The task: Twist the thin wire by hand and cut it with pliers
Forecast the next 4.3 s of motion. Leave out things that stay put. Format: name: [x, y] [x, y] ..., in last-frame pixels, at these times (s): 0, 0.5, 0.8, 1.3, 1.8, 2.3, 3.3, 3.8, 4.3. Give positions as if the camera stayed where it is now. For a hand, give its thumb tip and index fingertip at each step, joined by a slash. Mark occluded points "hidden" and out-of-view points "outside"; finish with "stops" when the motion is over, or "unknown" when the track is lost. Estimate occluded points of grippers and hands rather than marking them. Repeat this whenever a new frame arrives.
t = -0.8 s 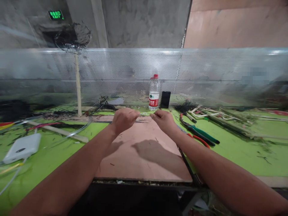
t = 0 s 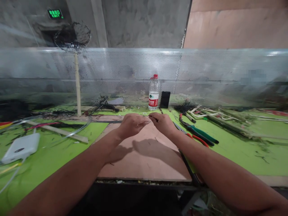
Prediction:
left hand: [148, 123]/[148, 121] [144, 122]/[144, 122] [145, 123]/[145, 123] [145, 122]/[147, 120] [145, 118]/[145, 117] [141, 118]/[142, 117] [145, 122]/[146, 120] [147, 120]/[145, 121] [143, 121]/[141, 123]
right hand: [151, 118]/[149, 118] [153, 116]/[149, 107] [155, 113]/[153, 105] [156, 112]/[155, 107] [155, 113]/[151, 110] [171, 103]/[169, 97] [149, 122]/[151, 125] [150, 120]/[152, 122] [152, 114]/[153, 125]

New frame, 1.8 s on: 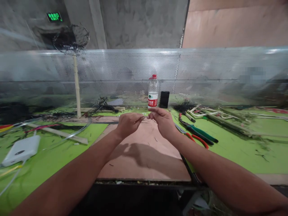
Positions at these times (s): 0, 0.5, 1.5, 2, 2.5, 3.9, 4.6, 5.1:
left hand: [143, 119]/[143, 118] [140, 118]/[141, 117] [143, 123]/[145, 121] [146, 120]/[144, 121] [142, 121]/[140, 123] [144, 121]/[144, 120] [145, 119]/[144, 120] [144, 122]/[142, 122]
right hand: [153, 113]/[149, 110] [169, 103]/[167, 97] [148, 123]/[149, 125] [148, 120]/[151, 123] [151, 114]/[151, 125] [147, 122]/[148, 119] [150, 120]/[148, 123] [151, 116]/[149, 121]

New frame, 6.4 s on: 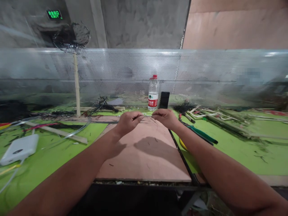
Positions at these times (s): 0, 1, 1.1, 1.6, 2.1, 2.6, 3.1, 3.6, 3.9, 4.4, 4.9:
thin pale wire loop: [148, 116] [146, 124] [146, 124] [148, 122] [145, 124] [146, 124] [147, 123] [147, 124] [146, 120] [144, 120] [151, 120]
left hand: [143, 117]/[143, 118] [146, 128]/[142, 132] [146, 127]/[143, 131] [143, 122]/[145, 122] [142, 125]/[141, 128] [143, 125]/[141, 127] [143, 123]/[140, 126] [145, 125]/[145, 127] [143, 122]/[142, 125] [142, 118]/[142, 120] [148, 122]/[146, 126]
right hand: [153, 117]/[152, 117] [150, 124]/[149, 126] [151, 123]/[149, 125] [152, 122]/[150, 124] [150, 125]/[152, 130] [151, 125]/[150, 128] [152, 125]/[150, 126] [152, 125]/[150, 128] [152, 118]/[151, 118] [148, 124]/[148, 128] [148, 121]/[148, 125]

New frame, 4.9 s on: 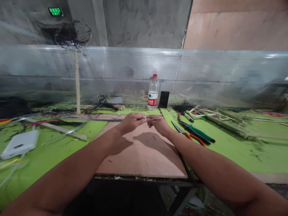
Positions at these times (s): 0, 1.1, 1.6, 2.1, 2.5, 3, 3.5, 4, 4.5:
thin pale wire loop: [149, 119] [145, 116] [147, 121] [144, 117] [144, 117] [147, 118] [144, 114] stops
left hand: [146, 120]/[145, 124] [141, 124]/[140, 127] [143, 124]/[141, 127] [142, 117]/[141, 118] [141, 115]/[141, 116] [145, 119]/[143, 121] [138, 112]/[138, 114] [141, 114]/[142, 115] [142, 115]/[142, 116]
right hand: [147, 120]/[147, 123] [150, 118]/[145, 114] [148, 121]/[149, 124] [147, 119]/[147, 123] [144, 120]/[147, 124] [147, 118]/[148, 122] [150, 114]/[152, 114] [149, 115]/[150, 116] [149, 114]/[148, 116]

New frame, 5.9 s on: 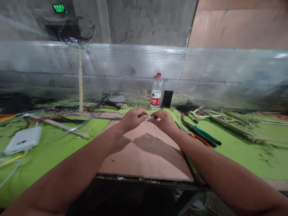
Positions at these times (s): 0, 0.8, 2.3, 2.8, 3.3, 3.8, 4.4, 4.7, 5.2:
thin pale wire loop: [150, 116] [150, 116] [149, 114] [150, 110] [150, 109] [149, 115] [148, 118] [148, 117] [146, 112]
left hand: [147, 116]/[147, 117] [149, 118]/[148, 119] [145, 118]/[144, 118] [146, 113]/[146, 114] [148, 118]/[148, 119] [144, 116]/[143, 116] [145, 126]/[145, 126] [146, 127]/[145, 128] [148, 129]/[147, 130]
right hand: [150, 119]/[151, 119] [152, 117]/[155, 121] [151, 118]/[150, 120] [151, 117]/[149, 118] [151, 116]/[149, 117] [152, 117]/[153, 121] [153, 125]/[148, 125] [153, 125]/[148, 126] [152, 127]/[150, 129]

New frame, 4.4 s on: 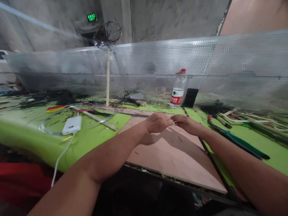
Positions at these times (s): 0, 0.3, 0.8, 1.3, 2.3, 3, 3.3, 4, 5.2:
thin pale wire loop: [171, 116] [171, 115] [169, 110] [172, 107] [172, 113] [175, 108] [174, 106] [169, 105] [171, 113]
left hand: [167, 124]/[167, 125] [168, 125]/[167, 126] [170, 128]/[169, 129] [170, 126]/[168, 128] [168, 118]/[166, 119] [172, 113]/[170, 114] [170, 116]/[166, 117] [169, 125]/[162, 125] [168, 117]/[165, 117]
right hand: [176, 123]/[170, 123] [176, 124]/[170, 124] [176, 126]/[172, 128] [177, 125]/[175, 127] [176, 119]/[174, 121] [173, 115]/[172, 118] [173, 116]/[170, 118] [173, 123]/[167, 123] [174, 116]/[174, 119]

